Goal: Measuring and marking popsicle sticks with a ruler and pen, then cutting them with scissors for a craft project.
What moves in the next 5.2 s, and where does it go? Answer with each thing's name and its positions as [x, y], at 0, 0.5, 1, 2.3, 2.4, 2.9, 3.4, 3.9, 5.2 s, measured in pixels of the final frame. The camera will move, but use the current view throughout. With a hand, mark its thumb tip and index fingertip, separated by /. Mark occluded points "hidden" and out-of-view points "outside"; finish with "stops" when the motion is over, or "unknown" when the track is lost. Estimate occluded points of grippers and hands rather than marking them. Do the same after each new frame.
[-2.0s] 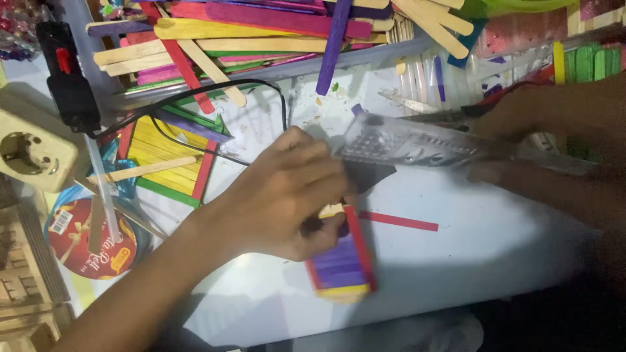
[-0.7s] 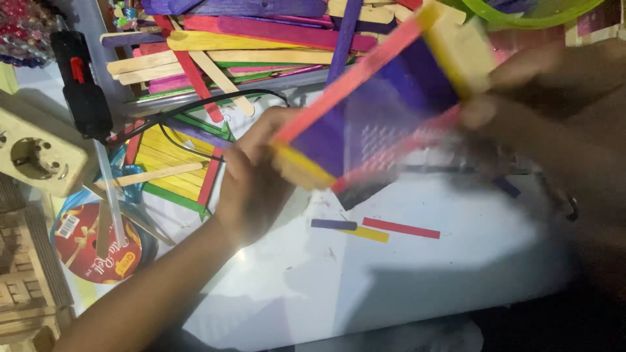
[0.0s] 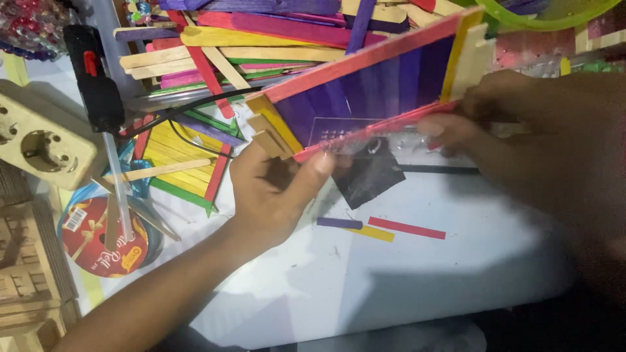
purple popsicle-stick panel with red and yellow border: [372, 90] [365, 92] [360, 108] [351, 102] [349, 102] [352, 102] [352, 102] [351, 100] [346, 95]
clear plastic stencil ruler: [425, 142] [424, 142] [415, 157] [414, 151] stops
left hand: [325, 161]/[319, 154] [319, 157]/[332, 146] [324, 151]/[346, 125] [336, 164]/[351, 147] [334, 165]/[349, 145] [329, 166]/[346, 144] [330, 163]/[347, 140] [328, 163]/[343, 138] [327, 158]/[340, 164]
right hand: [426, 123]/[467, 137] [435, 151]/[427, 101] [421, 159]/[462, 138] [438, 138]/[441, 116] [439, 139]/[441, 114] [440, 141]/[446, 109] [442, 145]/[441, 112] [447, 145]/[443, 112] [448, 142]/[434, 112]

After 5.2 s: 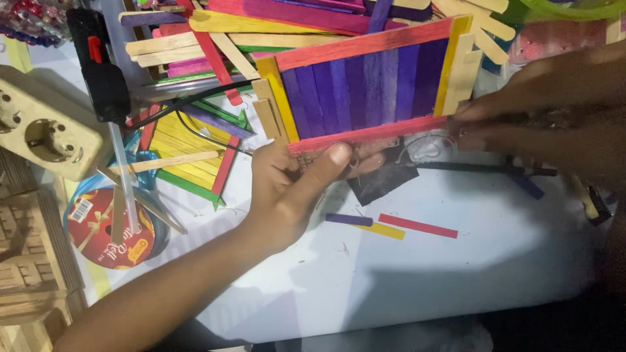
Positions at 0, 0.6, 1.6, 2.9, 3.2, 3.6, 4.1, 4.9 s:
purple popsicle-stick panel with red and yellow border: [364, 87] [365, 85] [342, 69] [378, 104] [372, 103] [378, 99] stops
clear plastic stencil ruler: [430, 145] [429, 141] [433, 119] [417, 153] hidden hidden hidden hidden
black pencil: [483, 168] [483, 168] [483, 168] [505, 125] [424, 182] [437, 152] [430, 171] [431, 169]
left hand: [344, 154]/[357, 160] [345, 153]/[357, 151] [332, 133]/[345, 146] [350, 156]/[365, 135] [343, 153]/[356, 162] [346, 154]/[359, 147] stops

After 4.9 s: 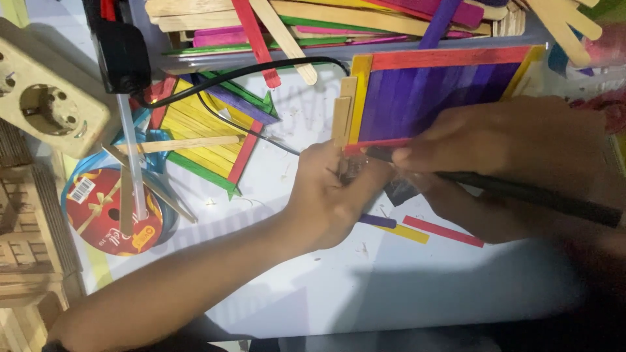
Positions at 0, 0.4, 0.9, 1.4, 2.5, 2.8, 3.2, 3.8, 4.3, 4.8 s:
clear plastic stencil ruler: hidden hidden hidden hidden hidden hidden hidden hidden [463, 156] [491, 160]
black pencil: [492, 184] [496, 179] [499, 177] [502, 175] [506, 176] [508, 175] [507, 173] [503, 176] [559, 119] outside
left hand: [390, 158]/[402, 150] [388, 161]/[401, 159] [390, 161]/[404, 158] [389, 160]/[403, 159] [391, 160]/[402, 160] [389, 161]/[399, 165] [391, 161]/[402, 163] [391, 159]/[401, 163] [397, 154]/[410, 131] [395, 153]/[403, 148]
right hand: [418, 175]/[399, 159] [417, 173]/[402, 158] [413, 172]/[403, 158] [414, 172]/[404, 158] [414, 170]/[402, 157] [415, 170]/[403, 156] [412, 168]/[407, 155] [414, 171]/[405, 155] [538, 117]/[531, 112] [575, 139]/[555, 112]

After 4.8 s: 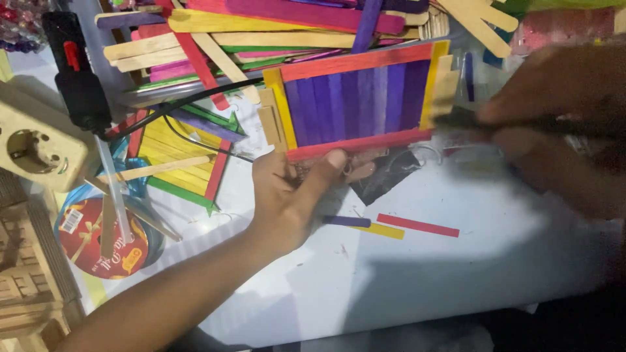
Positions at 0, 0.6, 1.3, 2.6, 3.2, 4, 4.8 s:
black pencil: [548, 125] [552, 140] [542, 153] [541, 150] [542, 151] [535, 154] [550, 168]
right hand: [506, 126]/[486, 103] [487, 137]/[488, 123] [477, 156]/[464, 138] [480, 148]/[461, 134] [483, 151]/[458, 129] [460, 140]/[500, 171] [478, 166]/[486, 149]

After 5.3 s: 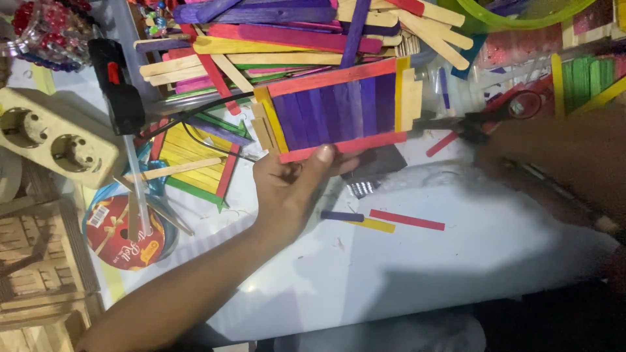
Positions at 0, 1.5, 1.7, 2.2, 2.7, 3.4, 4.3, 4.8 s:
purple popsicle-stick panel with red and yellow border: [335, 111] [389, 160] [387, 150] [383, 141] [396, 177] [390, 203] [390, 203] [385, 199]
clear plastic stencil ruler: [445, 178] hidden hidden [427, 175] hidden hidden hidden hidden
black pencil: [553, 186] [456, 208] stops
short red stick piece: [407, 220] [407, 220] [407, 220] [408, 218] [382, 177] [336, 103] [331, 93] [329, 92]
left hand: [326, 151]/[336, 156] [342, 182]/[333, 159] [344, 174]/[331, 125] [350, 162]/[333, 113] [358, 179]/[372, 144] [362, 182]/[369, 167] [360, 179]/[364, 170] [349, 170]/[364, 161]
right hand: [507, 181]/[498, 187] [453, 186]/[458, 147] [453, 168]/[462, 110] [426, 243]/[428, 221] [468, 211]/[465, 216] [386, 110]/[362, 109] [365, 83]/[371, 95] [359, 78]/[387, 112]

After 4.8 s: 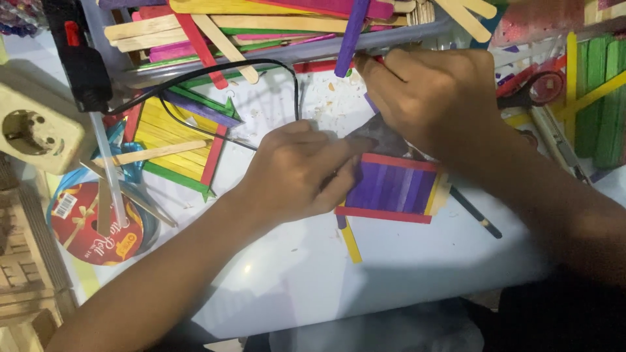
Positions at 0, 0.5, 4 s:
left hand: [350, 156]/[366, 146] [352, 159]/[366, 149] [327, 138]/[338, 112]
right hand: [362, 50]/[392, 90] [366, 48]/[398, 94] outside

